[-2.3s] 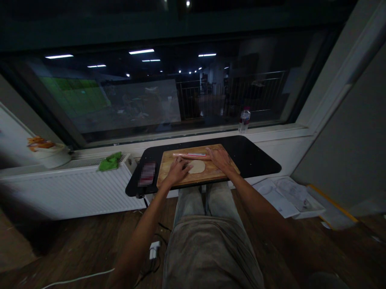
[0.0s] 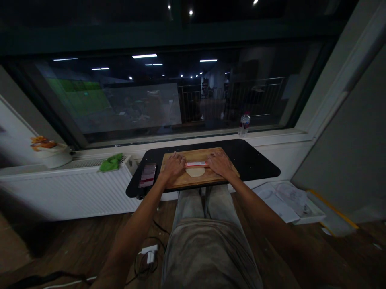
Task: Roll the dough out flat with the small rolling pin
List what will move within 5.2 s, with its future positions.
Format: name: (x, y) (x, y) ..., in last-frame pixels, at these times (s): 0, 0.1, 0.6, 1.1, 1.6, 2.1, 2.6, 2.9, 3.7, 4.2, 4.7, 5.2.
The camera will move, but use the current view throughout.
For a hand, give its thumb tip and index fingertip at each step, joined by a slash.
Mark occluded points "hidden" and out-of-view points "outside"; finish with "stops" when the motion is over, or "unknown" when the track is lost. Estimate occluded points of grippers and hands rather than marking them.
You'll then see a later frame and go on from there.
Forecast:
small wooden rolling pin with red and white label: (196, 164) (196, 163) (197, 167) (197, 171) (197, 174) (197, 167) (196, 163) (196, 163) (196, 168) (197, 168) (197, 165) (198, 163)
left hand: (183, 163)/(185, 160) (182, 164)/(184, 160) (181, 167)/(182, 166) (181, 168)/(182, 164) (181, 173)/(181, 166) (182, 163)/(181, 158) (184, 162)/(184, 157) (183, 163)/(184, 158) (183, 162)/(182, 161) (183, 160)/(182, 160) stops
right hand: (209, 159)/(208, 159) (209, 159)/(208, 159) (209, 161)/(210, 160) (211, 169)/(211, 161) (212, 173)/(210, 164) (209, 161)/(209, 158) (206, 154)/(207, 155) (204, 157)/(205, 154) (204, 171)/(207, 163) (202, 174)/(206, 166) (208, 160)/(210, 160) (208, 155)/(210, 156)

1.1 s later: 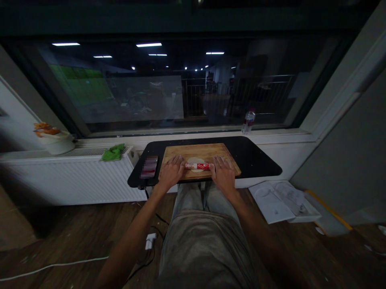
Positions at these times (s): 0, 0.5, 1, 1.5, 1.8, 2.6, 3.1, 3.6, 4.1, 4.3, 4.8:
small wooden rolling pin with red and white label: (198, 166) (198, 169) (198, 162) stops
left hand: (182, 162)/(183, 158) (182, 167)/(182, 161) (183, 157)/(182, 152) (185, 157)/(186, 151) (184, 158)/(186, 153) (184, 156)/(184, 155) (184, 155)/(183, 155) stops
right hand: (212, 164)/(212, 157) (213, 169)/(211, 160) (210, 156)/(210, 154) (208, 150)/(208, 150) (205, 152)/(207, 150) (205, 166)/(209, 159) (203, 169)/(207, 161) (210, 155)/(212, 156) (210, 151)/(211, 151) (210, 152)/(211, 151) (211, 153)/(212, 155)

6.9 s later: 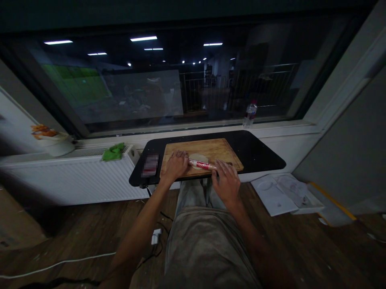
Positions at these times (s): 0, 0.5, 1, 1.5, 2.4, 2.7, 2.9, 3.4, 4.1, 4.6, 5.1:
small wooden rolling pin with red and white label: (201, 165) (202, 162) (201, 157) (201, 154) (203, 159) (203, 161) (204, 162) (206, 164) (206, 163) (205, 159) (204, 155)
left hand: (186, 158)/(188, 155) (187, 155)/(188, 153) (189, 150)/(187, 153) (188, 154)/(187, 151) (194, 158)/(189, 155) (195, 161)/(192, 156) (195, 162)/(193, 158) (194, 161)/(195, 160) (194, 157)/(194, 156) (195, 151)/(194, 152) (192, 146)/(190, 149)
right hand: (214, 170)/(213, 160) (214, 164)/(215, 155) (213, 150)/(212, 149) (211, 148)/(210, 148) (216, 150)/(216, 151) (219, 151)/(219, 153) (221, 152)/(219, 152) (224, 160)/(223, 154) (224, 160)/(223, 154) (220, 150)/(219, 152) (219, 147)/(219, 150)

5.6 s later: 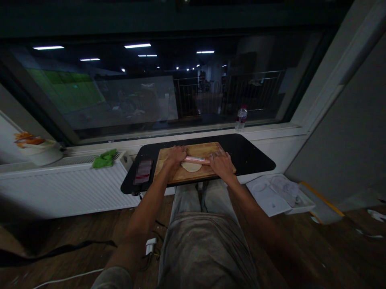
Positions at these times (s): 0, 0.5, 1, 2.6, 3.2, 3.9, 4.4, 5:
left hand: (185, 151)/(187, 150) (185, 153)/(186, 152) (183, 157)/(186, 154) (178, 151)/(178, 145) (179, 148)/(178, 145) (181, 155)/(181, 150) (179, 158)/(181, 152) (179, 159)/(180, 158)
right hand: (211, 155)/(210, 158) (209, 159)/(210, 162) (208, 167)/(207, 162) (204, 147)/(207, 149) (204, 143)/(207, 147) (204, 145)/(206, 147) (203, 149)/(205, 150) (204, 153)/(206, 157)

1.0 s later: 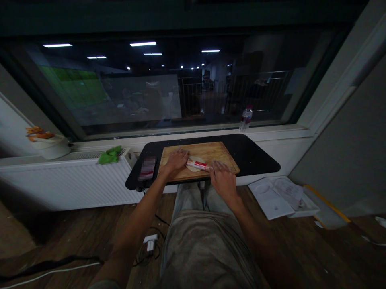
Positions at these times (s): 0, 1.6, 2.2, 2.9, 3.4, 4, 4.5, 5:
small wooden rolling pin with red and white label: (198, 165) (196, 157) (196, 156) (195, 156) (195, 157) (196, 160) (196, 163) (197, 166)
left hand: (186, 156)/(189, 153) (182, 150)/(181, 144) (182, 147)/(181, 143) (184, 154)/(184, 149) (182, 156)/(184, 151) (182, 158)/(183, 156) (181, 161)/(183, 161) (181, 160)/(184, 160)
right hand: (211, 167)/(210, 161) (208, 147)/(210, 149) (208, 143)/(210, 146) (207, 145)/(209, 147) (207, 148)/(208, 150) (207, 152)/(209, 156) (207, 158)/(208, 158) (208, 166)/(208, 159)

